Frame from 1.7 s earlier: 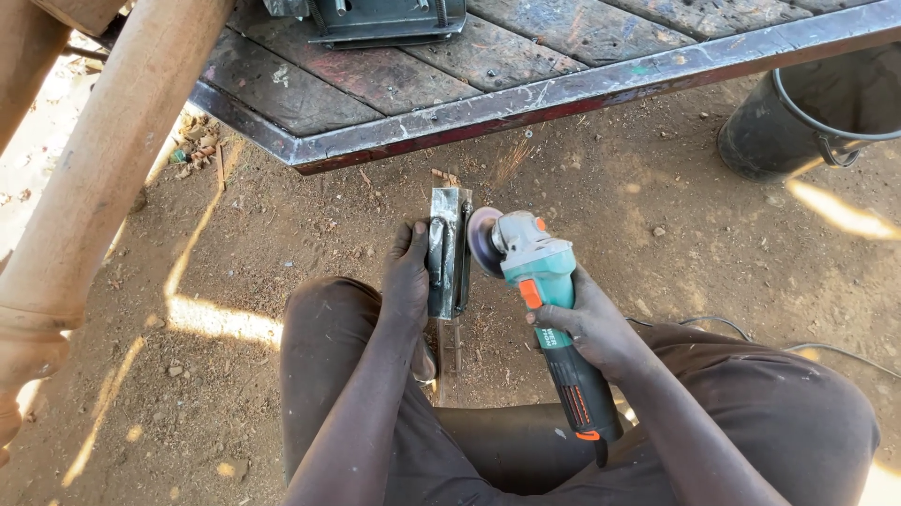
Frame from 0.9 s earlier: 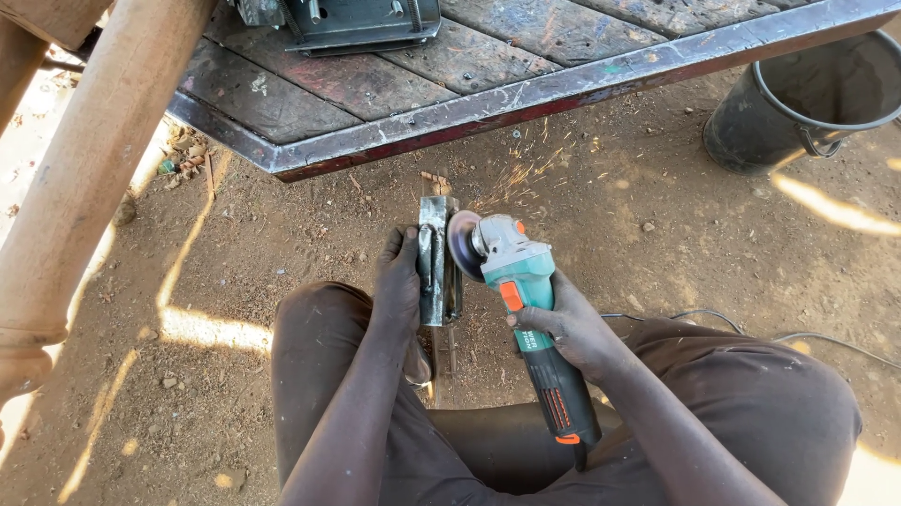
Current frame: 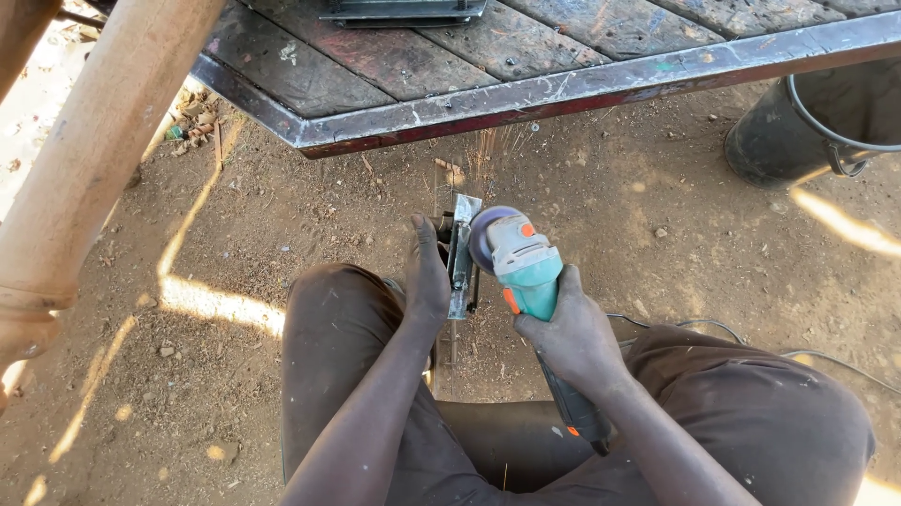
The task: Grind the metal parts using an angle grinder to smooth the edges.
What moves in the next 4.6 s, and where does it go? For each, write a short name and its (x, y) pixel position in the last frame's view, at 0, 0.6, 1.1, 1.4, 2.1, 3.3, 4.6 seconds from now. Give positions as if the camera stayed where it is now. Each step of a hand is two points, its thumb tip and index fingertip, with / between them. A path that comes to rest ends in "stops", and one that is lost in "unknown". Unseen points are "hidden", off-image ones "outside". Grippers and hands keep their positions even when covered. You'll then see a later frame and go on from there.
teal angle grinder: (541, 312) (543, 313) (543, 317) (547, 309) (587, 300) (571, 316) (572, 317)
welded metal bracket with bolts: (462, 257) (461, 260) (463, 261) (465, 260) (483, 274) (457, 266) (458, 277)
left hand: (411, 223)/(449, 230) (404, 225)/(445, 235) (408, 218)/(451, 214) (399, 223)/(452, 228) (493, 242)/(491, 240) (442, 224)/(451, 240) (448, 234)/(455, 253)
right hand: (518, 320)/(552, 284) (524, 323)/(555, 288) (525, 325)/(554, 287) (533, 318)/(559, 279) (566, 291)/(600, 256) (565, 293)/(538, 310) (559, 308)/(550, 301)

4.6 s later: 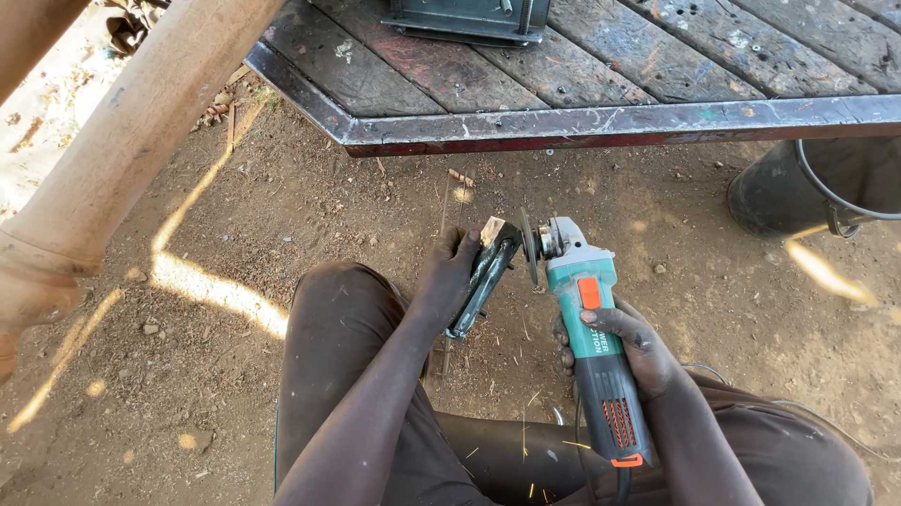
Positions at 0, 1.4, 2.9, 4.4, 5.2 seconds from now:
teal angle grinder: (591, 326) (600, 341) (561, 354) (546, 356) (540, 362)
welded metal bracket with bolts: (481, 277) (478, 265) (416, 227) (436, 234) (427, 231)
left hand: (478, 235)/(480, 254) (484, 274)/(496, 255) (410, 208)/(408, 209) (444, 215)/(399, 229) (427, 211)/(384, 240)
right hand: (581, 316)/(571, 310) (577, 331)/(585, 304) (568, 335)/(529, 334) (539, 342)/(536, 330) (532, 356)/(528, 335)

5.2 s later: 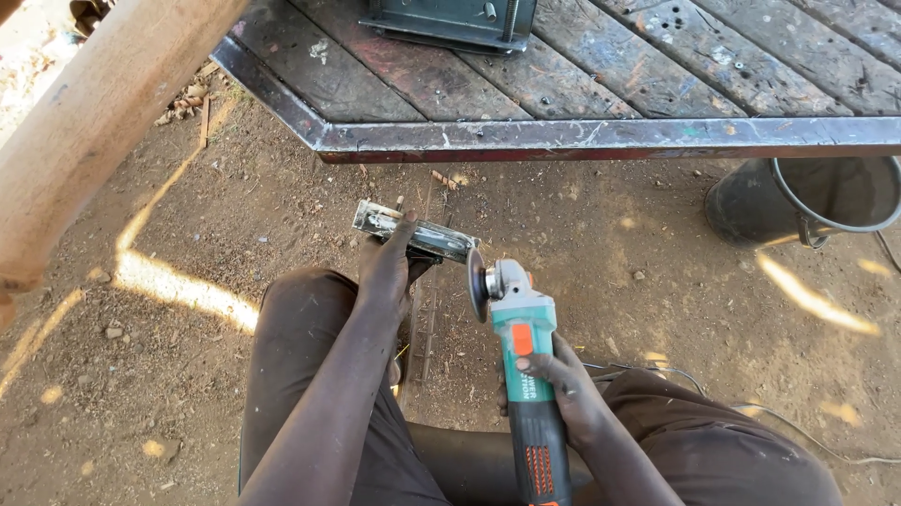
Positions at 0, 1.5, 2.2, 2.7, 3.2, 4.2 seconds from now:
teal angle grinder: (528, 371) (529, 374) (522, 378) (526, 377) (532, 373) (596, 333)
welded metal bracket with bolts: (415, 233) (412, 242) (403, 242) (406, 238) (412, 241) (432, 294)
left hand: (416, 213)/(370, 241) (363, 219)/(389, 212) (371, 216)/(385, 213) (359, 215)/(376, 207) (371, 208)/(384, 210) (403, 250)/(442, 261)
right hand: (520, 365)/(517, 343) (519, 372)/(518, 346) (514, 381)/(509, 348) (516, 384)/(511, 342) (540, 365)/(504, 367) (626, 287)/(579, 292)

